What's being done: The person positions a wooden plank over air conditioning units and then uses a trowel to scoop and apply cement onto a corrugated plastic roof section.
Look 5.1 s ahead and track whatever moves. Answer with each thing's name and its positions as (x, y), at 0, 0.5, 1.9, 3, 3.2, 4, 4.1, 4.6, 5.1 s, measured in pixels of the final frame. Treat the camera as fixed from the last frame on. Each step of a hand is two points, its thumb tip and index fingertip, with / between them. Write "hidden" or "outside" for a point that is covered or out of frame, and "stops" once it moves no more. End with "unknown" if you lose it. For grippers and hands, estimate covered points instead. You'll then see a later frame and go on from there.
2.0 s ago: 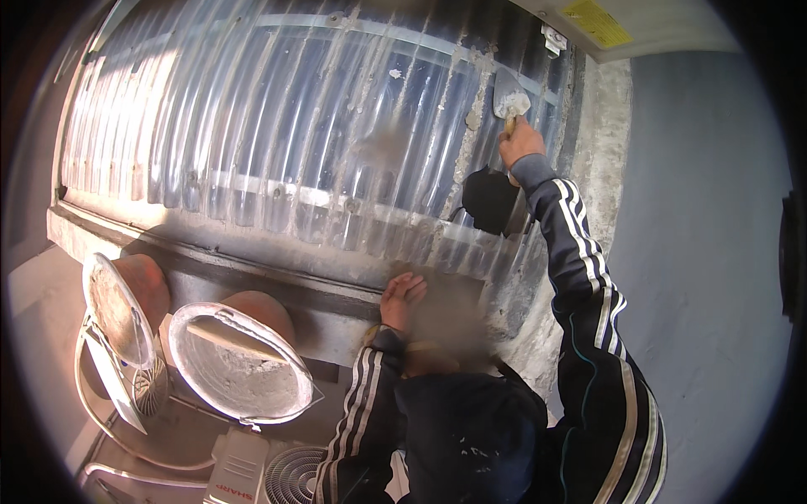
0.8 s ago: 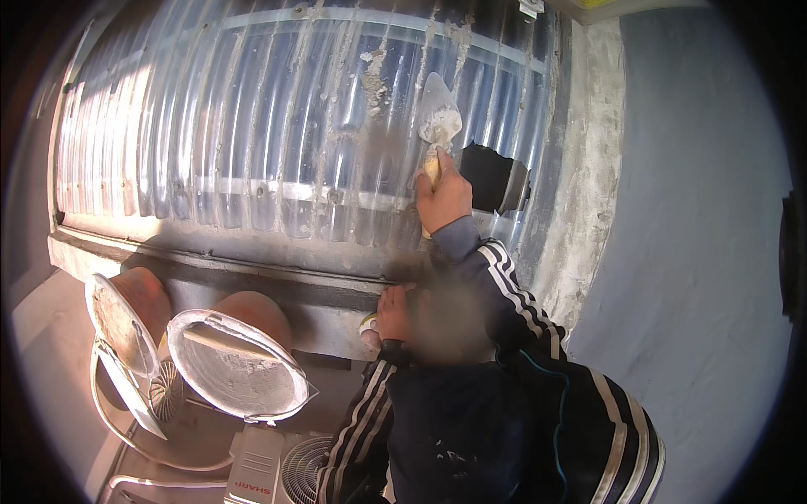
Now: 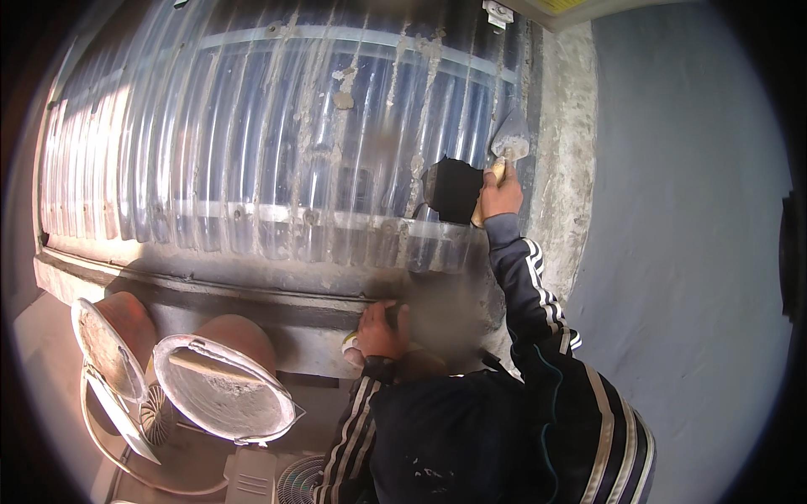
metal trowel with wooden handle: (508, 150) (510, 130) (523, 100) (534, 122) (512, 93) (540, 79) (541, 84) (534, 66) (506, 92)
right hand: (487, 173)/(503, 164) (490, 143)/(504, 136) (510, 117)/(522, 110) (502, 137)/(511, 130) (497, 122)/(508, 112) (527, 94)/(534, 92) (525, 97)/(533, 95) (519, 81)/(528, 72) (490, 109)/(497, 103)

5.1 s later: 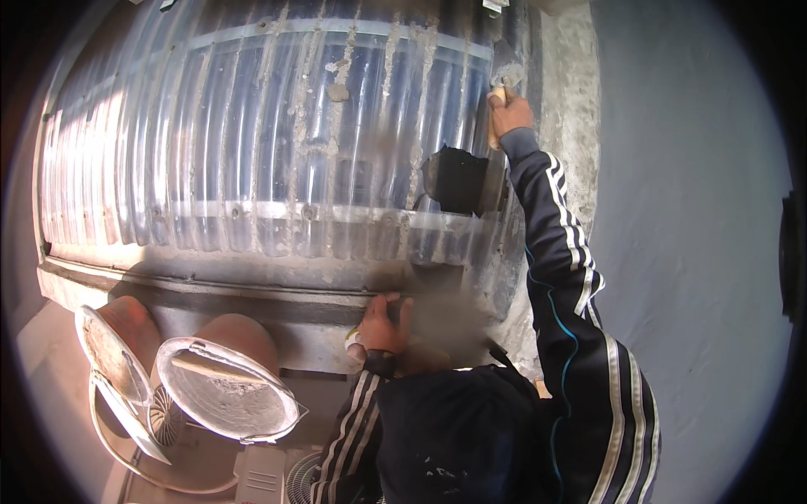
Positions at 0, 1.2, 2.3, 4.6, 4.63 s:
metal trowel with wooden handle: (504, 79) (493, 24) (482, 29) (536, 19) (540, 18)
left hand: (406, 302)/(393, 299) (321, 320)/(307, 313) (323, 319)/(309, 313) (330, 323)/(319, 320) (330, 323)/(319, 320)
right hand: (489, 96)/(496, 91) (495, 30)/(495, 37) (484, 44)/(488, 46) (541, 34)/(542, 19) (542, 36)/(542, 17)

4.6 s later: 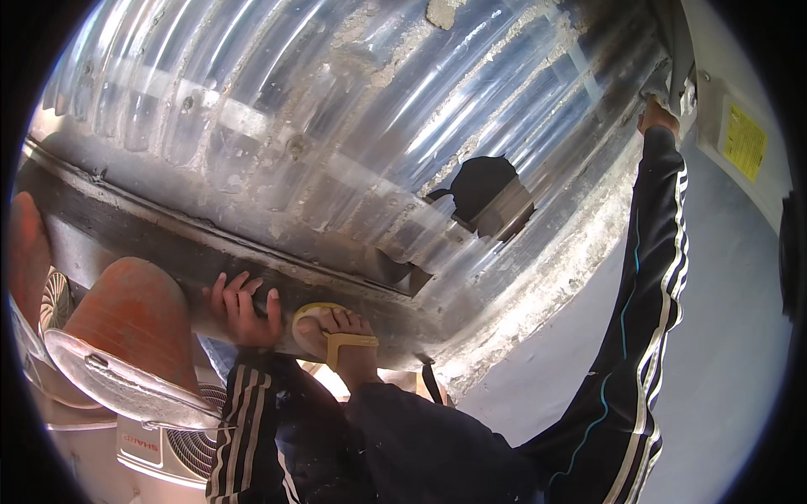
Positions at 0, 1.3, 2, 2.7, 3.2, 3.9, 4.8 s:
metal trowel with wooden handle: (652, 100) (673, 94) (669, 83) (675, 71) (667, 61) (663, 81) (664, 56)
right hand: (641, 113)/(654, 100) (668, 108)/(673, 110) (665, 96)/(668, 96) (672, 79)/(662, 83) (658, 65)/(655, 75) (664, 87)/(656, 99) (652, 53)/(643, 66)

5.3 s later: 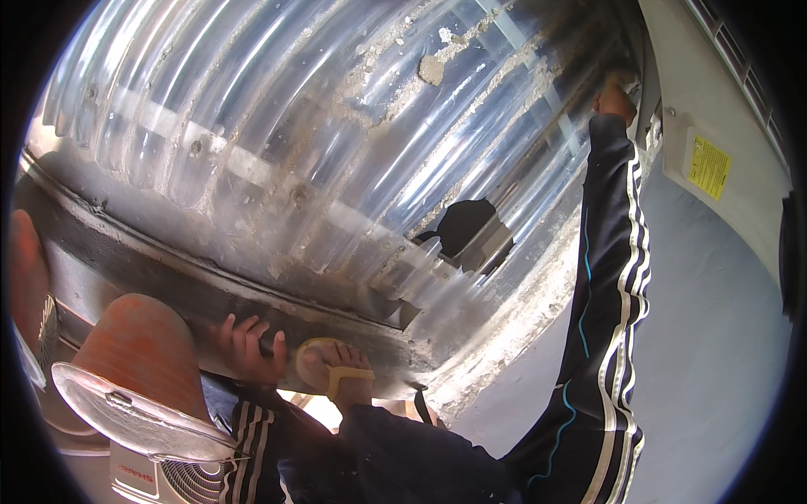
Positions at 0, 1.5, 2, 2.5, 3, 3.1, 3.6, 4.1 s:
metal trowel with wooden handle: (615, 76) (611, 66) (616, 74) (625, 84) (619, 89) (625, 88) (621, 94) (610, 76)
right hand: (616, 75)/(602, 87) (602, 69)/(607, 71) (606, 81)/(613, 69) (616, 95)/(625, 80) (613, 103)/(621, 86) (614, 103)/(621, 86) (611, 100)/(612, 100) (610, 75)/(597, 90)

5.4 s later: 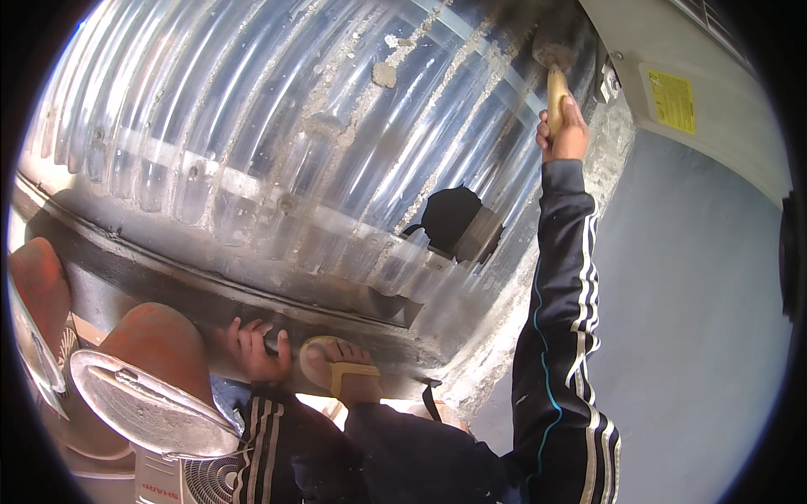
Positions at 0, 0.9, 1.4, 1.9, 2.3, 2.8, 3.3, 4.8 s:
metal trowel with wooden handle: (555, 68) (543, 130) (537, 153) (524, 167) (501, 164) (516, 212) (536, 193) (527, 88)
right hand: (565, 99)/(559, 89) (533, 163)/(536, 152) (524, 198)/(528, 182) (506, 218)/(508, 200) (491, 237)/(492, 213) (503, 254)/(505, 239) (528, 234)/(527, 218) (510, 115)/(522, 109)

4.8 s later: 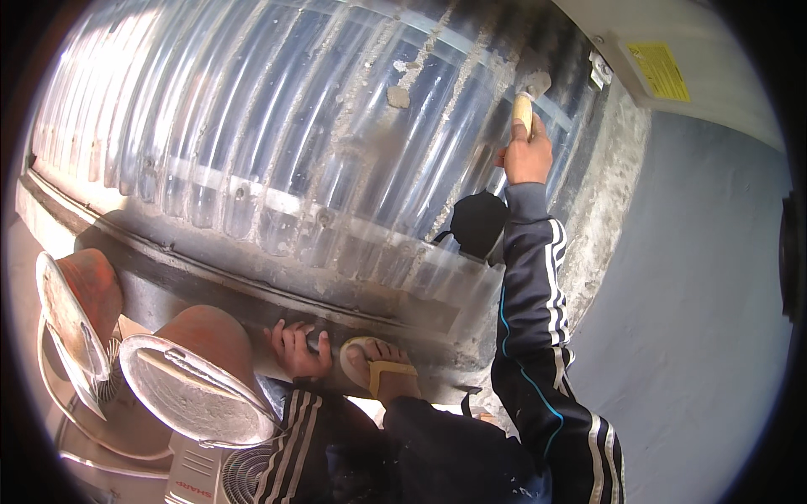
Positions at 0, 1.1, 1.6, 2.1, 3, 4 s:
metal trowel with wooden handle: (531, 91) (518, 105) (519, 105) (516, 136) (489, 184) (455, 206)
right hand: (519, 119)/(531, 112) (494, 134)/(513, 121) (504, 131)/(516, 119) (509, 177)/(520, 158) (475, 230)/(490, 208) (438, 277)/(449, 247)

